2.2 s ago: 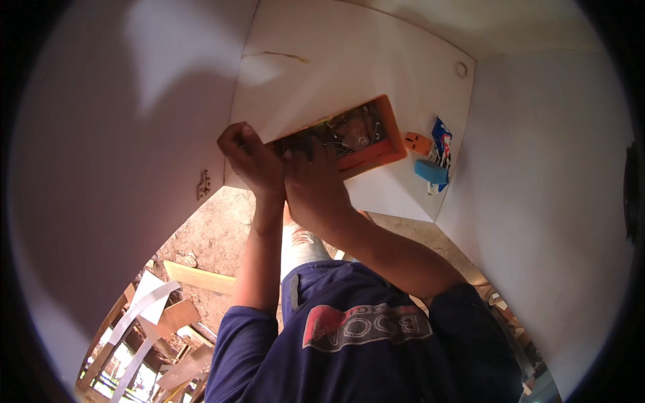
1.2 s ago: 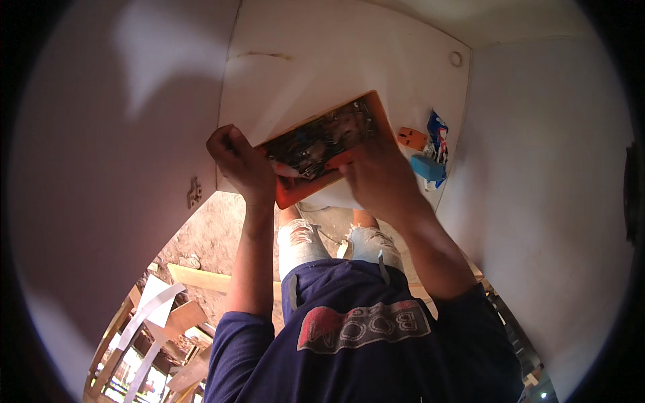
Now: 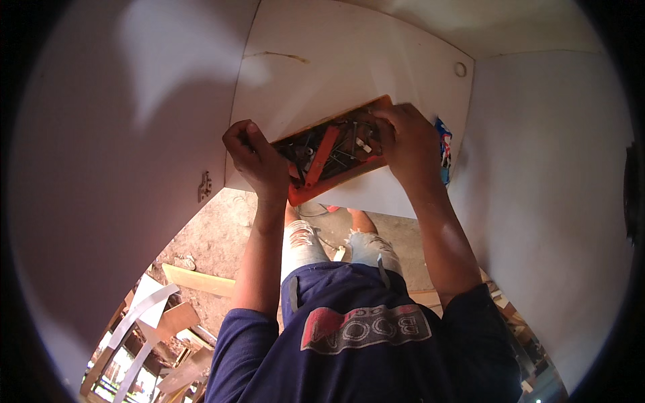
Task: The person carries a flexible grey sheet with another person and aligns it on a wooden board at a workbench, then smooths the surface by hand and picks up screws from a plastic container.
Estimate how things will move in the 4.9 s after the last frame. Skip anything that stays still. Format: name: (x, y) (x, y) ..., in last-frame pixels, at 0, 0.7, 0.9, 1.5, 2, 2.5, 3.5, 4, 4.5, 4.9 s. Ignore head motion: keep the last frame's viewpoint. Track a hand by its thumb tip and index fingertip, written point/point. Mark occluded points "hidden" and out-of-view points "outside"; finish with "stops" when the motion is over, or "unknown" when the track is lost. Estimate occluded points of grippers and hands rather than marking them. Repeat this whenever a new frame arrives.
left hand: (250, 126)/(249, 124) (253, 123)/(252, 122) (253, 124)/(252, 122) (283, 159)/(294, 150) (329, 185)/(327, 191) (339, 139)/(338, 129) (301, 145)/(299, 143) stops
right hand: (381, 125)/(377, 113) (370, 125)/(375, 114) (378, 128)/(383, 113) (393, 138)/(393, 121) (434, 164)/(437, 150) (402, 162)/(408, 151) (374, 157)/(366, 149) (357, 130)/(357, 121) (345, 142)/(348, 124) (350, 143)/(347, 129)

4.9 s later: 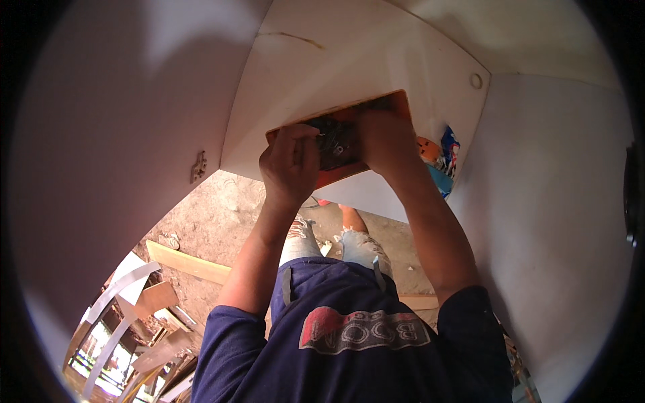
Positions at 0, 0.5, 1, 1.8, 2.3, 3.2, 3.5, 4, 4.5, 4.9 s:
left hand: (305, 134)/(310, 132) (304, 136)/(310, 133) (306, 134)/(308, 131) (293, 136)/(294, 134) (278, 136)/(273, 136) (280, 133)/(278, 134) (279, 134)/(277, 135) (281, 133)/(280, 135) stops
right hand: (356, 139)/(354, 124) (346, 138)/(340, 118) (356, 129)/(355, 117) (357, 130)/(356, 115) (355, 140)/(349, 127) (351, 129)/(343, 123) (349, 132)/(347, 125) (347, 139)/(343, 133) (329, 144)/(336, 139) (344, 136)/(346, 129)

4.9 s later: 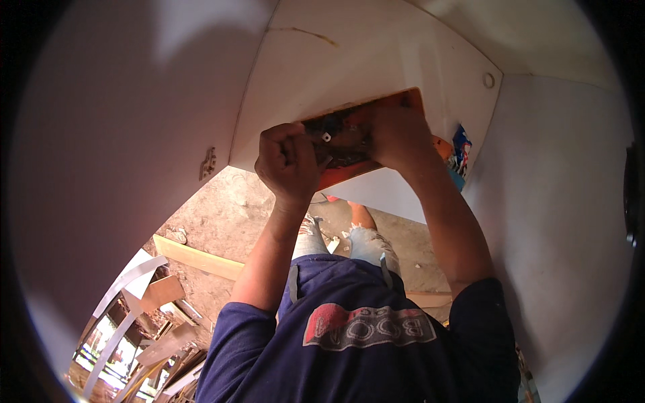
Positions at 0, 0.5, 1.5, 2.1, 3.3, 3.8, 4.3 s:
left hand: (295, 129)/(296, 129) (296, 130)/(292, 130) (289, 131)/(286, 130) stops
right hand: (357, 132)/(360, 126) (346, 128)/(358, 120) (337, 141)/(356, 140) (355, 149)/(344, 143) (353, 139)/(350, 129) (371, 134)/(375, 124) (353, 161)/(344, 154)

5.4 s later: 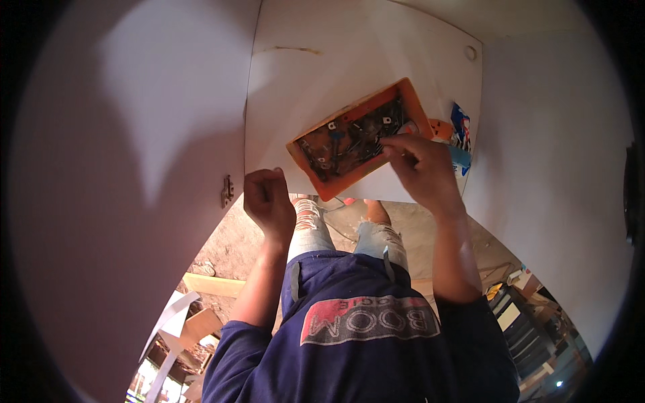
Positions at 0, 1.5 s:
left hand: (277, 172)/(273, 175) (329, 269)/(333, 261)
right hand: (389, 151)/(389, 142) (411, 242)/(401, 243)

